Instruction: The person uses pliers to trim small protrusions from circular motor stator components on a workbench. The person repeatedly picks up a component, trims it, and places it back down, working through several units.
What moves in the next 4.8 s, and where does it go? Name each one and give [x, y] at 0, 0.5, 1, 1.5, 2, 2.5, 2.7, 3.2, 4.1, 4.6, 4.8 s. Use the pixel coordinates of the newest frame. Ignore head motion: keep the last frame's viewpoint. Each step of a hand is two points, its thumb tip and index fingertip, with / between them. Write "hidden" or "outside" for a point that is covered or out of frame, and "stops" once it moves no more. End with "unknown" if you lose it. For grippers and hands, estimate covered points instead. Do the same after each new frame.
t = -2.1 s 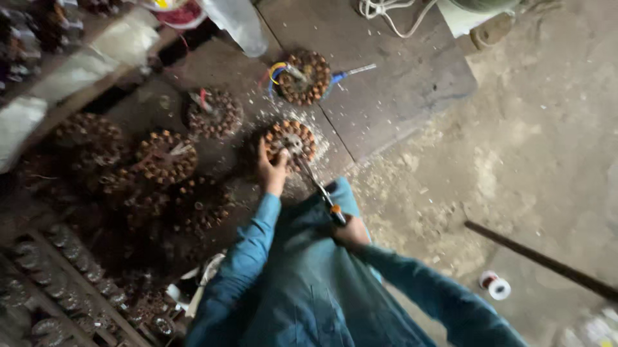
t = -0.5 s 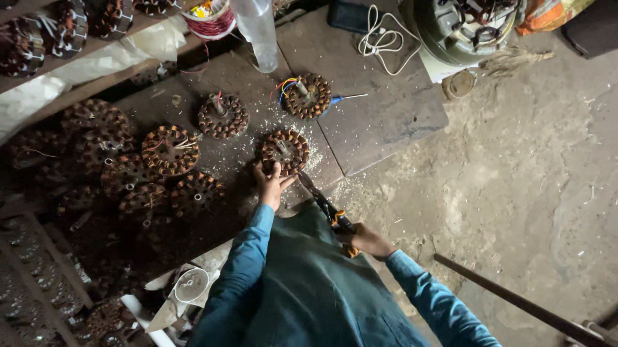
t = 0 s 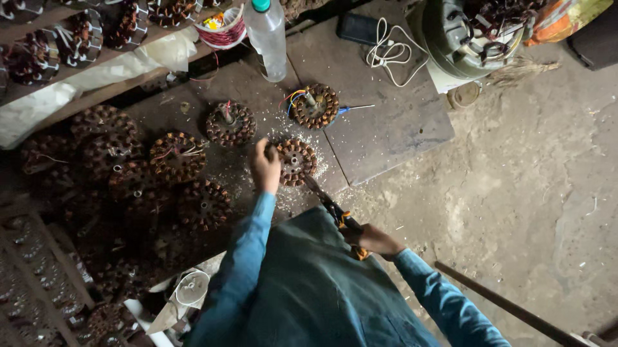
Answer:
black metal snips with orange-trimmed handles: [333, 210] [337, 212] [327, 192] [323, 194] [323, 196] [317, 198] [321, 198] [317, 211] [310, 209] [313, 210] [318, 226]
round copper-wound motor stator: [293, 162] [291, 166] [281, 160] [279, 156] [282, 161] [278, 154] [281, 153] [285, 159] [285, 156] [284, 162] [287, 167]
left hand: [277, 149]/[268, 141] [291, 139]/[288, 139] [278, 136]/[274, 138] [278, 128]/[274, 132] [288, 131]/[281, 136] [283, 132]/[278, 136] [284, 134]/[279, 137] [282, 131]/[279, 133] [289, 130]/[282, 137] [284, 139]/[278, 142] [286, 137]/[277, 138]
right hand: [345, 238]/[347, 241] [353, 240]/[360, 244] [351, 215]/[353, 211] [337, 211]/[343, 201] [338, 217]/[342, 215] [332, 217]/[334, 207] [329, 226]/[331, 212] [325, 240]/[325, 231] [314, 229]/[321, 224] [322, 230]/[328, 223] [321, 231]/[328, 222]

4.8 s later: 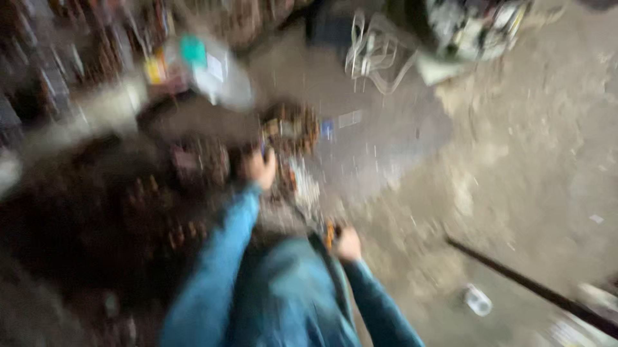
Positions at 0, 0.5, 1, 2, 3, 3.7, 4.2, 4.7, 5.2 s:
black metal snips with orange-trimmed handles: [322, 231] [320, 227] [322, 225] [436, 236] [323, 227] [313, 221] [320, 211] [300, 197] [312, 190]
round copper-wound motor stator: [278, 180] [279, 173] [278, 173] [278, 204] [265, 191] stops
left hand: [271, 148]/[262, 149] [265, 144]/[263, 146] [275, 138]/[271, 148] [278, 211]/[267, 198] [287, 204]/[232, 196] [283, 203]/[234, 192] [284, 204]/[232, 194] stops
right hand: [325, 238]/[331, 225] [333, 255]/[334, 242] [336, 254]/[336, 246] [397, 262]/[399, 248] [344, 244]/[339, 238] [327, 244]/[318, 247] [334, 234]/[321, 236] [314, 215]/[307, 225] [325, 221]/[316, 225]

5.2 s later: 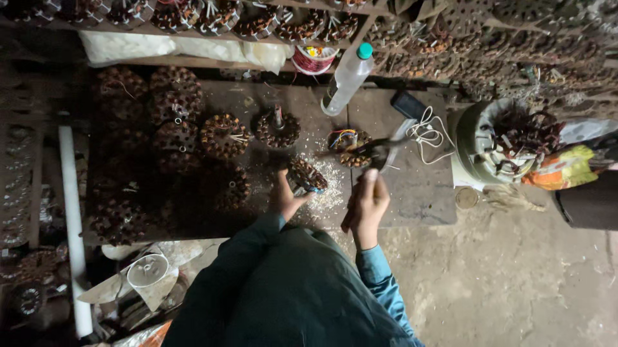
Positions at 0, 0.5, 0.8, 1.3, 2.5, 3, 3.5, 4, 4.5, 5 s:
black metal snips with orange-trimmed handles: [374, 153] [368, 148] [335, 150] [341, 126] [394, 174] [398, 176] [412, 177] [410, 185] [411, 196] [420, 197]
round copper-wound motor stator: [307, 175] [304, 179] [305, 182] [303, 179] [326, 188] [327, 187] [329, 191] [328, 193] stops
left hand: [313, 195]/[286, 169] [311, 195]/[285, 174] [311, 196]/[284, 176] [312, 193]/[283, 174] [313, 191]/[315, 185] [309, 190]/[315, 187] [311, 192]/[317, 191] [303, 180]/[313, 186] [302, 182]/[311, 188] [305, 186]/[311, 188]
right hand: [370, 177]/[358, 184] [363, 170]/[350, 181] [335, 166]/[327, 175] [335, 153]/[328, 160] [391, 194]/[379, 203] [391, 198]/[376, 202] [395, 195]/[382, 199] [404, 205]/[387, 208] [400, 211]/[383, 216] [403, 210]/[387, 214]

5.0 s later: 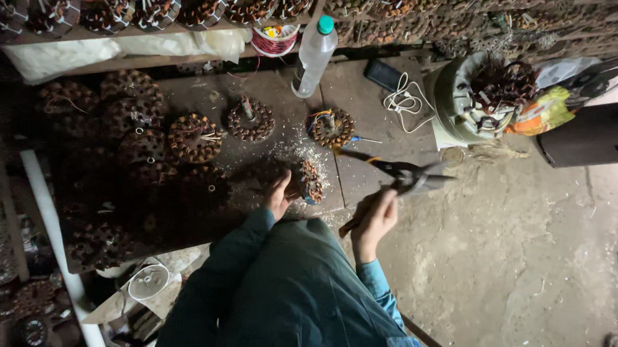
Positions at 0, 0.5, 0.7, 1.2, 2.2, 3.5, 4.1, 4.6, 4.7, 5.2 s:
black metal snips with orange-trimmed handles: [402, 175] [395, 171] [365, 166] [370, 162] [359, 168] [385, 174] [381, 176] [367, 157] [345, 164] [344, 154]
round copper-wound motor stator: [309, 181] [306, 182] [306, 182] [301, 183] [307, 191] [308, 195] [295, 172] [296, 174] stops
left hand: [287, 175]/[293, 175] [286, 174]/[292, 176] [284, 173]/[289, 173] [282, 179]/[283, 177] [288, 189]/[289, 179] [290, 183]/[297, 188] [291, 185]/[286, 176] [285, 188]/[285, 181] [284, 185]/[284, 180] [285, 184]/[289, 183]
right hand: [385, 192]/[370, 197] [379, 186]/[366, 196] [367, 180]/[355, 193] [368, 183]/[354, 193] [357, 186]/[343, 194] [376, 188]/[366, 200] [375, 183]/[365, 192] [355, 173]/[352, 181] [344, 175]/[340, 180] [343, 167]/[339, 172]

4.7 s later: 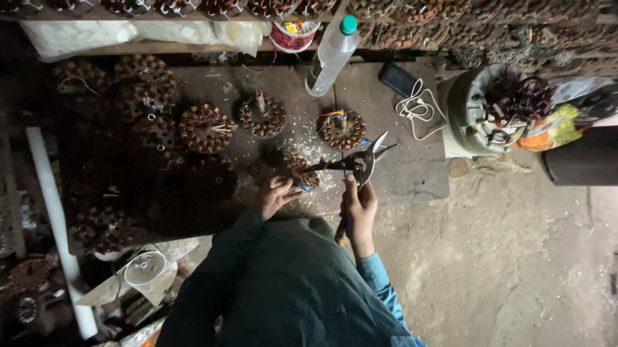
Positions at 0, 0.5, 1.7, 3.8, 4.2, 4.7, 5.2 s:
black metal snips with orange-trimmed handles: [357, 165] [358, 155] [397, 161] [350, 164] [370, 176] [356, 176] [365, 181]
round copper-wound motor stator: [302, 173] [303, 175] [308, 179] [293, 169] [288, 177] [290, 178] [287, 185]
left hand: [291, 181]/[291, 176] [292, 180]/[296, 179] [296, 186]/[297, 185] [275, 183]/[279, 172] [280, 185]/[273, 189] [281, 185]/[278, 188] [272, 175]/[279, 175]
right hand: [355, 176]/[350, 181] [356, 168]/[350, 173] [382, 175]/[374, 182] [345, 175]/[340, 186] [338, 184]/[346, 188] [335, 194]/[340, 194] [346, 198]/[352, 201]

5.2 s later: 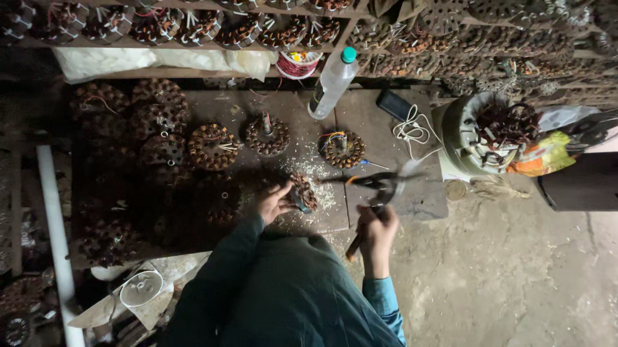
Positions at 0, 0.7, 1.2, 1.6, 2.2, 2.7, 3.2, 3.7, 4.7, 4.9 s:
black metal snips with orange-trimmed handles: [381, 187] [376, 193] [362, 234] [359, 218] [344, 226] [329, 245] [325, 230] [337, 241] [342, 230] [341, 229]
round copper-wound motor stator: [302, 193] [306, 195] [307, 178] [312, 179] [312, 179] [311, 180] [303, 186] stops
left hand: [287, 183]/[292, 184] [303, 199]/[299, 190] [313, 199]/[312, 185] [369, 238]/[364, 218] [359, 234]/[347, 232] [321, 155]/[320, 153] [309, 162]/[303, 167] [307, 160]/[303, 169] stops
right hand: [363, 204]/[368, 207] [358, 214]/[365, 206] [358, 253]/[365, 248] [358, 239]/[365, 227] [341, 246]/[348, 238] [332, 270]/[339, 269] [333, 256]/[336, 251] [349, 266]/[351, 262] [357, 246]/[359, 244] [355, 243]/[356, 241]

